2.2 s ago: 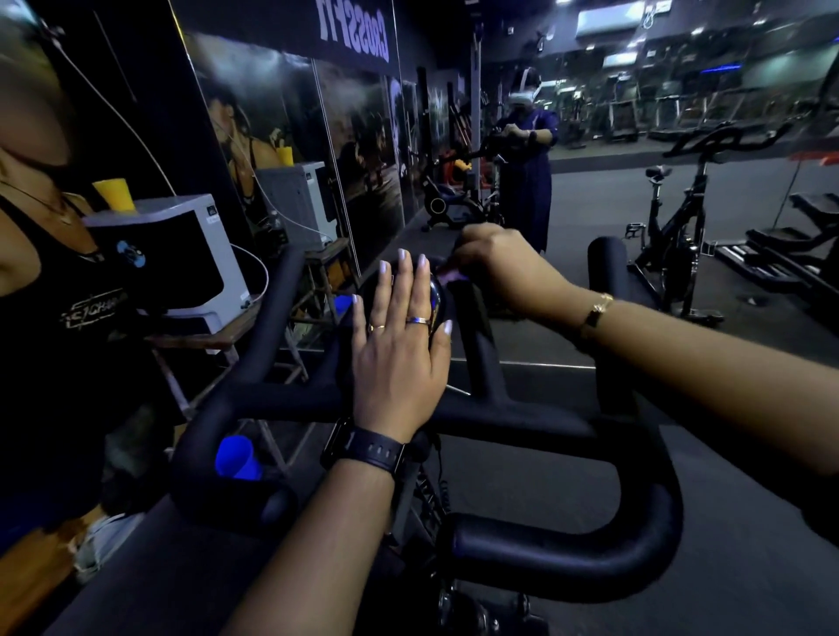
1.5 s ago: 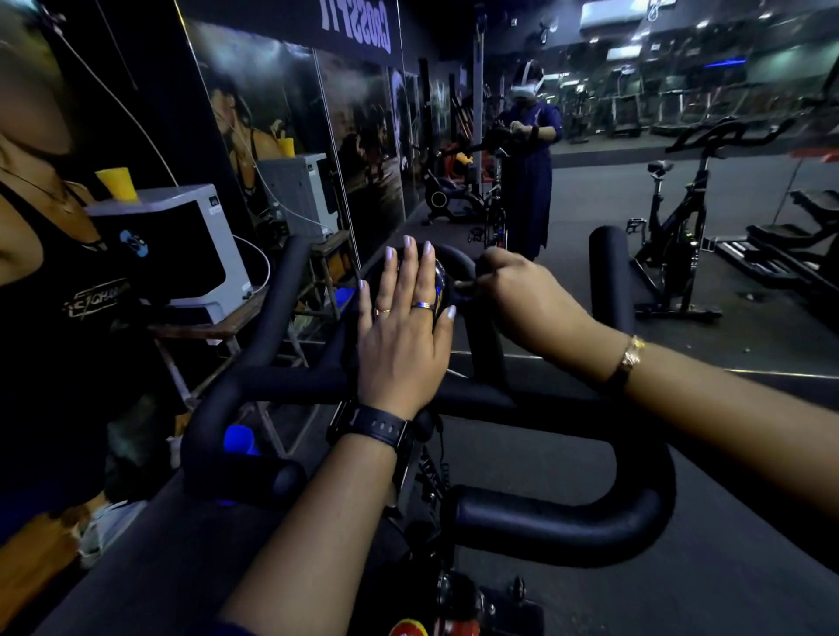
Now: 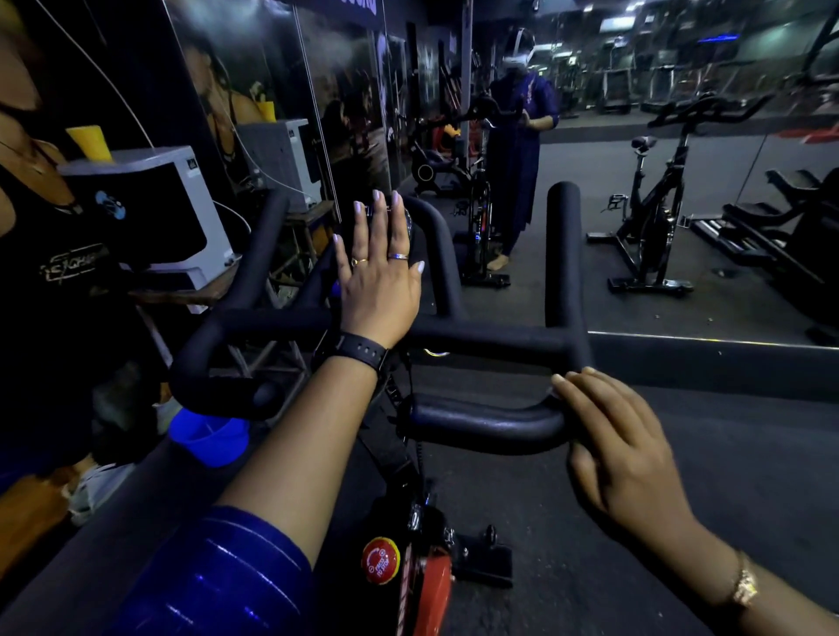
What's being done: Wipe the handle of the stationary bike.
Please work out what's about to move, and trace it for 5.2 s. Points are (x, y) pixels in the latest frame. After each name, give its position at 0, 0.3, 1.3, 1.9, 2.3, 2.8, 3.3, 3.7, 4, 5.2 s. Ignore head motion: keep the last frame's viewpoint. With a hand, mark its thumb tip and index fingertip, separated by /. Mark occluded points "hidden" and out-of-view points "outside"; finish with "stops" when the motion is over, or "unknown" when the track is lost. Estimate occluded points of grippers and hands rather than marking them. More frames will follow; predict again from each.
crumpled white wipe: hidden (441, 326) hidden hidden (562, 296) (547, 296) (548, 179) (570, 181) (584, 274) (259, 372)
left hand: (417, 260)/(382, 194) (413, 264)/(389, 197) (410, 261)/(395, 200) (408, 262)/(395, 200) (407, 264)/(396, 200) (467, 273)/(469, 222) (524, 314)/(536, 275) (523, 314)/(534, 279) (522, 325)/(534, 280) (189, 373)/(187, 346)
right hand: (584, 421)/(567, 373) (464, 446)/(457, 392) (442, 318)/(432, 316) (510, 349)/(483, 337) (566, 290)/(555, 294) (552, 312)/(543, 299) (555, 189)/(548, 188) (573, 210)/(569, 184) (587, 302)/(579, 279) (261, 366)/(238, 367)

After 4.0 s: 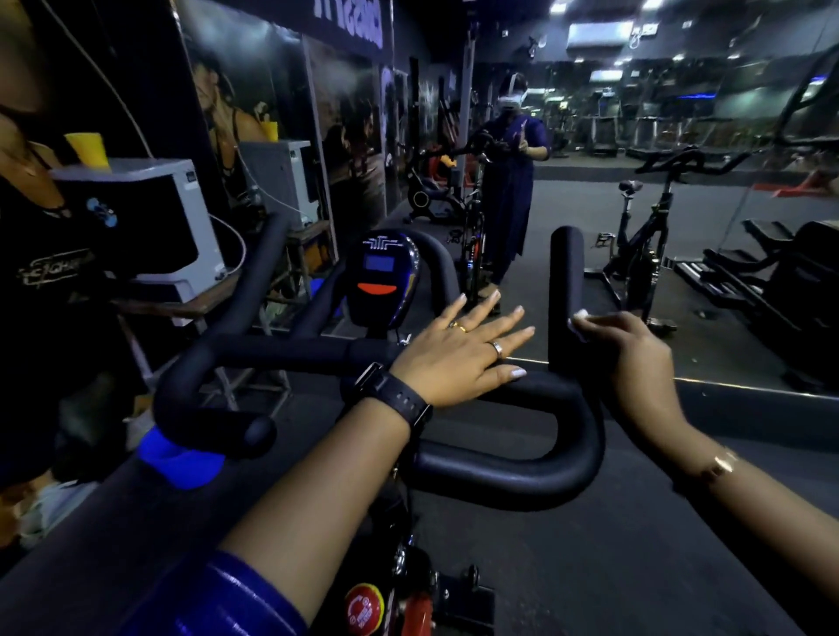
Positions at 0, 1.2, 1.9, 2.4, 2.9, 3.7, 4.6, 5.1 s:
crumpled white wipe: (579, 319) (241, 409) (201, 416) (199, 434) (238, 438) (166, 394) hidden hidden
left hand: (518, 369)/(531, 322) (163, 406)/(163, 376) (174, 399)/(213, 363) (171, 402)/(213, 369) (173, 403)/(210, 365) (61, 406)/(115, 368) (196, 396)/(128, 358) (216, 378)/(192, 350)
right hand: (582, 347)/(574, 323) (245, 404)/(219, 403) (197, 430)/(190, 435) (220, 439)/(180, 455) (266, 445)/(231, 444) (162, 392)/(161, 396) (182, 367)/(176, 369) (202, 321)/(204, 317)

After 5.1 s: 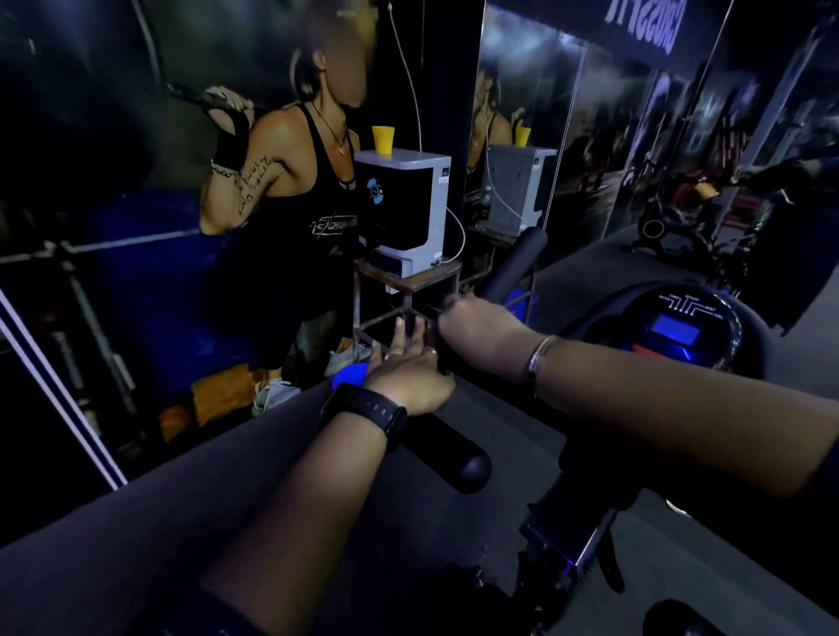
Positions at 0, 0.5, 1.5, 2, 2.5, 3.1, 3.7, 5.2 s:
crumpled white wipe: hidden hidden hidden (472, 355) (508, 351) (555, 347) (625, 273) (472, 452)
left hand: (444, 373)/(431, 336) (447, 367)/(451, 312) (444, 364)/(453, 298) (443, 363)/(446, 304) (446, 369)/(442, 323) (482, 368)/(444, 325) (481, 350)/(451, 323) (390, 310)/(440, 331)
right hand: (452, 316)/(452, 310) (467, 288)/(461, 276) (523, 248)/(518, 242) (489, 358)/(471, 346) (477, 361)/(453, 320) (509, 388)/(504, 375) (560, 296)/(558, 299) (461, 423)/(456, 444)

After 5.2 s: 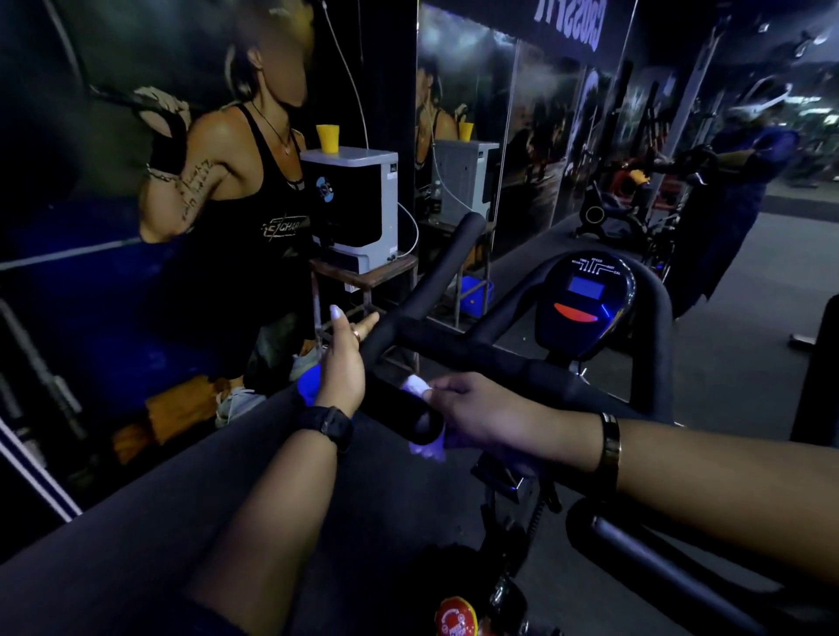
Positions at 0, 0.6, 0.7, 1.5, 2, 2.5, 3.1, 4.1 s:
crumpled white wipe: (425, 417) (440, 425) (428, 416) (408, 294) (410, 309) (440, 328) (485, 358) (389, 507)
left hand: (340, 297)/(390, 315) (340, 325)/(358, 323) (335, 326)/(351, 322) (384, 324)/(340, 304) (396, 358)/(386, 302) (412, 373)/(406, 326) (406, 387)/(407, 333) outside/(261, 561)
right hand: (413, 393)/(410, 411) (421, 399)/(415, 407) (430, 407)/(412, 417) (418, 267)/(413, 260) (419, 303)/(416, 301) (507, 337)/(514, 333) (502, 368)/(490, 350) (393, 514)/(385, 480)

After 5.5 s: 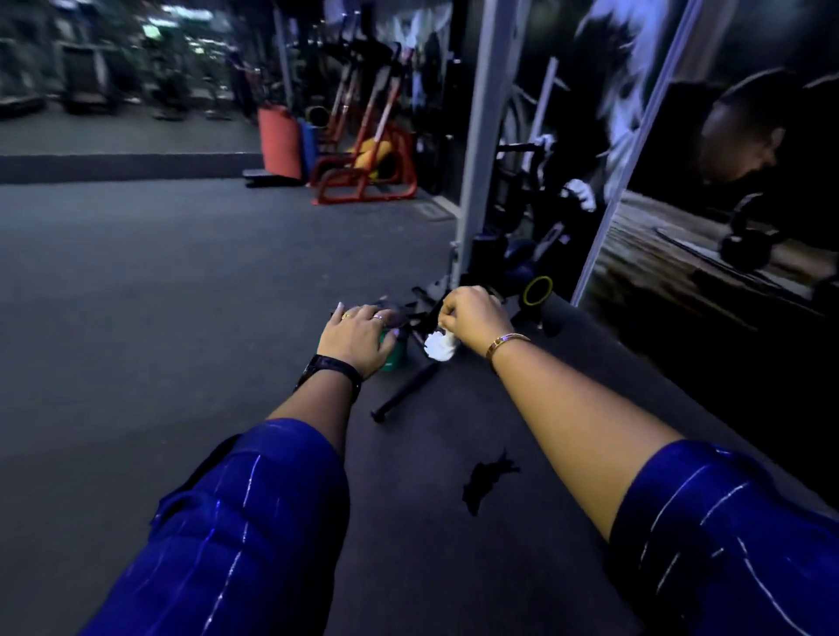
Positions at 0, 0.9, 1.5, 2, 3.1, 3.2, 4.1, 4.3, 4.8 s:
crumpled white wipe: (440, 345) (209, 321) (107, 266) (69, 223) (214, 151) (233, 151) (316, 172) (327, 177) (347, 184)
left hand: (394, 331)/(392, 314) (145, 314)/(143, 306) (53, 250)/(48, 247) (24, 212)/(21, 211) (200, 146)/(203, 145) (218, 147)/(223, 147) (313, 162)/(324, 163) (325, 166)/(336, 168) (344, 170)/(354, 171)
right hand: (448, 321)/(442, 328) (201, 289)/(204, 292) (101, 240)/(100, 243) (65, 206)/(66, 208) (218, 143)/(223, 147) (235, 144)/(239, 146) (320, 166)/(323, 169) (331, 169)/(336, 173) (352, 176)/(356, 179)

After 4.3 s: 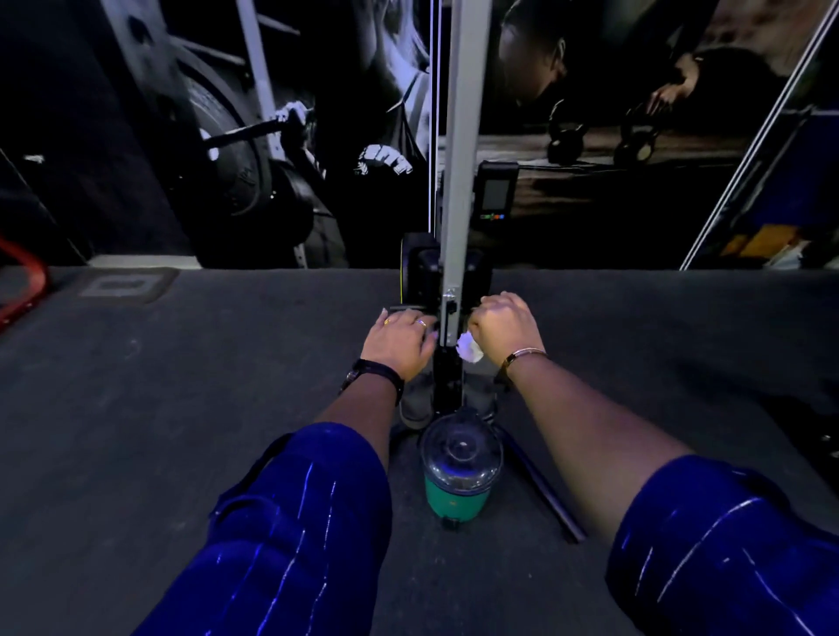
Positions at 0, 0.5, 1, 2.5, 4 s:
crumpled white wipe: (469, 346) (484, 324) (464, 292) (465, 290) hidden
left hand: (434, 330)/(434, 315) (451, 306)/(446, 295) (431, 281)/(430, 273) (432, 275)/(432, 268) (438, 302)/(436, 294)
right hand: (479, 324)/(478, 323) (491, 305)/(489, 304) (468, 275)/(468, 275) (474, 276)/(470, 274) (466, 321)/(472, 307)

